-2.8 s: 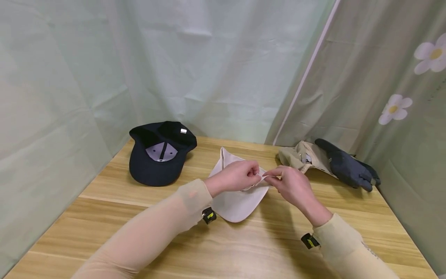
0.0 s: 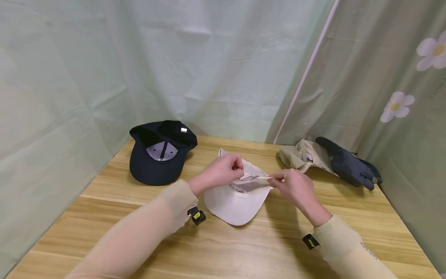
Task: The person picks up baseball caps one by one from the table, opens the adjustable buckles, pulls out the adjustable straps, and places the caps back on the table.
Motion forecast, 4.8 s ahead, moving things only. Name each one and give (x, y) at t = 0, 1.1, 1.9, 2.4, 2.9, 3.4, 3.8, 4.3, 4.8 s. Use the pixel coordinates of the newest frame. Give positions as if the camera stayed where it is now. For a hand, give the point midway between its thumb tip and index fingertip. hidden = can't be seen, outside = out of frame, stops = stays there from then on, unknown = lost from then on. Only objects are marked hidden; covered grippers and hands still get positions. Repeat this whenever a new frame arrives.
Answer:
left hand: (234, 174) (236, 170) (239, 170) (237, 169) (235, 185) stops
right hand: (259, 182) (253, 185) (248, 185) (251, 182) (252, 181) (253, 180) (254, 180) (251, 182) (256, 179)

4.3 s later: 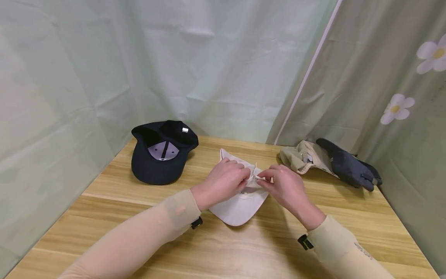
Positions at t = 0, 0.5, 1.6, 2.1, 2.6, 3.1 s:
left hand: (237, 182) (236, 183) (225, 195) (216, 171) (213, 179) (212, 177)
right hand: (251, 182) (257, 180) (258, 185) (262, 188) (267, 191) (267, 189)

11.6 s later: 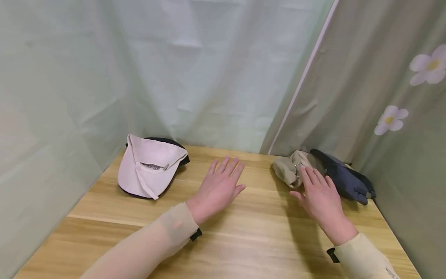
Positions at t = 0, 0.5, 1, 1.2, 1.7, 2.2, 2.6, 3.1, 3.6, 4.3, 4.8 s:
khaki baseball cap with black logo: (295, 168) (295, 168) (295, 168) (295, 168) (299, 170) (292, 171) (281, 177) (272, 183) (274, 184) (271, 189) (266, 192)
right hand: (290, 181) (297, 185) (304, 188) (306, 188) (313, 189) (299, 187) (280, 192) (271, 186) (286, 180) (287, 183) (283, 197)

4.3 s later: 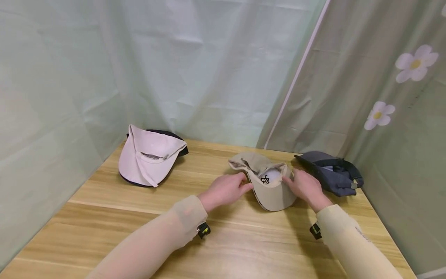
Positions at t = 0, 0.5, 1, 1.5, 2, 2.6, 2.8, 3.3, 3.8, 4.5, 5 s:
khaki baseball cap with black logo: (266, 180) (261, 182) (251, 186) (242, 192) (238, 196) stops
left hand: (242, 185) (234, 184) (221, 183) (210, 187) (205, 192) (205, 191) (207, 187) (218, 178) (222, 180) stops
right hand: (281, 175) (277, 187) (271, 195) (263, 200) (260, 205) (260, 194) (257, 188) (244, 186) (239, 187) (243, 182) (244, 175)

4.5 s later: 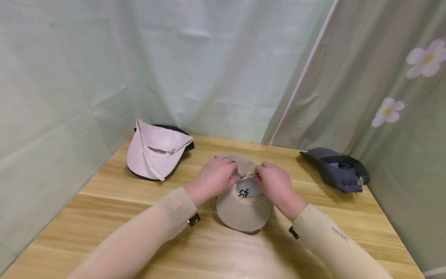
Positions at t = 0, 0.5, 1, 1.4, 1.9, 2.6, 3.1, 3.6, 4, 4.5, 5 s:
left hand: (229, 176) (230, 177) (236, 177) (238, 173) (244, 163) (245, 164) (241, 165) (237, 165) (237, 163) (237, 161) (235, 158)
right hand: (249, 178) (249, 171) (251, 169) (252, 167) (252, 168) (252, 168) (251, 168) (252, 168) (254, 169) (254, 170) (259, 171)

